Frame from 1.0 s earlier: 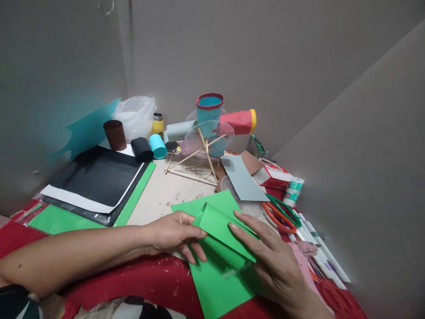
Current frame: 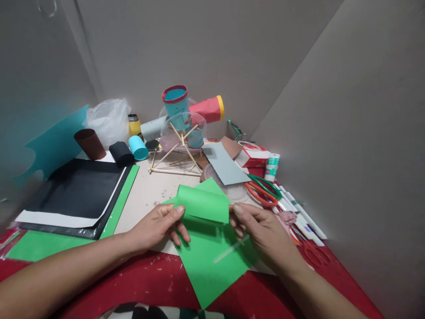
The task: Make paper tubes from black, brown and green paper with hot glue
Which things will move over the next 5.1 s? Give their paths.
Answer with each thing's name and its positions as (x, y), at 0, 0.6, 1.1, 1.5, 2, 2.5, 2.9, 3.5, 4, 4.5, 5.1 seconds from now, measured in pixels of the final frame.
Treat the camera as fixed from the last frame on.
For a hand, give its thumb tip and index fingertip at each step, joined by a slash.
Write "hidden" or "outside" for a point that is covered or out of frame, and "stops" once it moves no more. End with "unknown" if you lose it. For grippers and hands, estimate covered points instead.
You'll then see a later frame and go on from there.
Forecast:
green paper strip: (203, 206) (206, 215) (212, 217) (207, 223) (201, 219) (206, 222) (205, 219) (203, 220) (201, 212) (203, 215) (209, 214)
left hand: (188, 206)/(186, 224) (194, 223)/(190, 247) (190, 212)/(188, 212) (196, 221)/(191, 234) (193, 216)/(184, 226) (197, 224)/(188, 233) (192, 220)/(181, 230) (191, 219)/(183, 230) (192, 217)/(183, 229) (194, 220)/(189, 228) (195, 222)/(188, 224)
right hand: (232, 205)/(230, 224) (218, 220)/(235, 247) (227, 214)/(243, 243) (220, 221)/(234, 246) (219, 223)/(240, 247) (221, 219)/(224, 226) (220, 218)/(226, 226) (221, 216)/(225, 230) (216, 223)/(224, 232) (217, 223)/(226, 236) (227, 209)/(227, 216)

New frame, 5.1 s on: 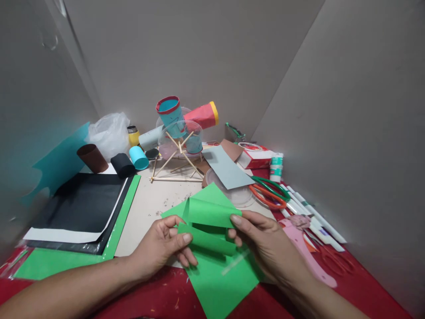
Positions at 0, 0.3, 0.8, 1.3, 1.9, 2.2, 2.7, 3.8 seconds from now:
green paper strip: (211, 224) (208, 224) (204, 226) (201, 226) (205, 227) (207, 228) (206, 229) (180, 210)
left hand: (195, 234)/(190, 235) (194, 232)/(184, 232) (190, 225)/(186, 226) (191, 223)/(190, 225) (193, 227)/(184, 236) (189, 223)/(184, 240) (194, 230)/(186, 244) (172, 228)/(182, 224)
right hand: (228, 218)/(230, 225) (224, 221)/(226, 235) (222, 231)/(227, 250) (217, 237)/(214, 244) (217, 236)/(232, 252) (217, 235)/(223, 249) (218, 236)/(223, 252) (227, 221)/(221, 226)

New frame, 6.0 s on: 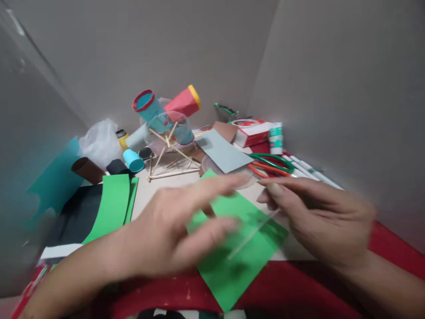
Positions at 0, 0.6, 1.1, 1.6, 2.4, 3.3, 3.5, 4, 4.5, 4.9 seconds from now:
large green paper sheet: (232, 241) (219, 226) (171, 185) (192, 190) (210, 219) (212, 244) (213, 243) (210, 230) (205, 234) (204, 237)
right hand: (268, 188)/(261, 184) (280, 179)/(267, 180) (255, 185)/(239, 190) (231, 204)/(216, 187) (233, 209)/(217, 196) (232, 214)/(230, 215) (231, 211)/(231, 216) (238, 211)/(226, 216) (228, 217)/(216, 222) (230, 225)/(216, 231)

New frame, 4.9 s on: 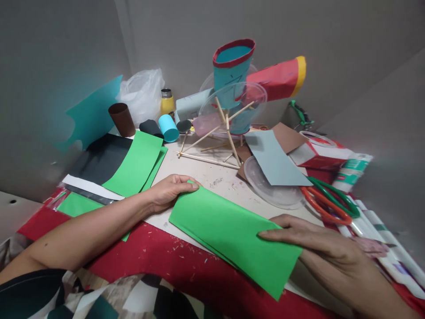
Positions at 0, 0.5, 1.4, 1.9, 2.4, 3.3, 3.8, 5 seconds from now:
large green paper sheet: (232, 234) (227, 240) (252, 232) (241, 232) (253, 261) (253, 243) (240, 240) (236, 264)
left hand: (202, 188)/(202, 191) (204, 194)/(203, 192) (197, 177)/(204, 183) (210, 211)/(214, 197) (213, 213)/(212, 211) (205, 192)/(203, 203) (200, 182)/(201, 198) (205, 191)/(200, 202)
right hand: (278, 238)/(263, 238) (276, 245)/(251, 242) (278, 220)/(260, 210) (267, 227)/(251, 217) (280, 240)/(264, 225) (296, 242)/(284, 231) (283, 244)/(265, 233) (318, 221)/(270, 221)

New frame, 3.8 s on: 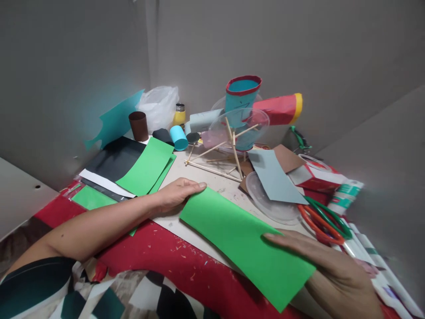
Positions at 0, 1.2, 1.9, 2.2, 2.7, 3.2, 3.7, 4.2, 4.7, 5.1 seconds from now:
large green paper sheet: (242, 241) (238, 262) (260, 262) (254, 250) (239, 250) (239, 253) (237, 257) (231, 247) (232, 263) (253, 246)
left hand: (210, 185)/(208, 202) (214, 195)/(208, 205) (212, 177)/(223, 192) (226, 202)/(225, 213) (225, 207)/(223, 227) (229, 203)/(220, 227) (231, 205)/(220, 230) (233, 218)/(233, 230) (251, 243)/(242, 259) (248, 234)/(238, 235)
right hand: (280, 250)/(265, 238) (311, 227)/(270, 227) (271, 229)/(272, 248) (266, 227)/(266, 243) (259, 232)/(275, 260) (270, 228)/(268, 252) (263, 223)/(264, 247) (270, 221)/(264, 223) (280, 226)/(273, 203) (296, 217)/(294, 231)

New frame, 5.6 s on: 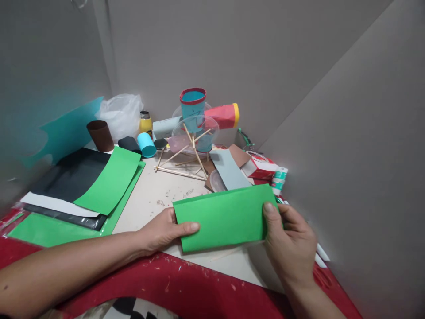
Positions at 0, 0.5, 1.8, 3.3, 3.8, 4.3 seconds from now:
large green paper sheet: (224, 219) (223, 217) (224, 213) (226, 206) (215, 206) (213, 207)
left hand: (202, 227)/(207, 214) (204, 240)/(203, 229) (204, 248)/(206, 246) (207, 231)/(207, 243) (205, 228)/(207, 243) (200, 218)/(205, 243)
right hand: (265, 204)/(260, 211) (260, 204)/(256, 211) (262, 202)/(259, 211) (276, 199)/(265, 203) (262, 205)/(251, 205) (259, 209)/(248, 211)

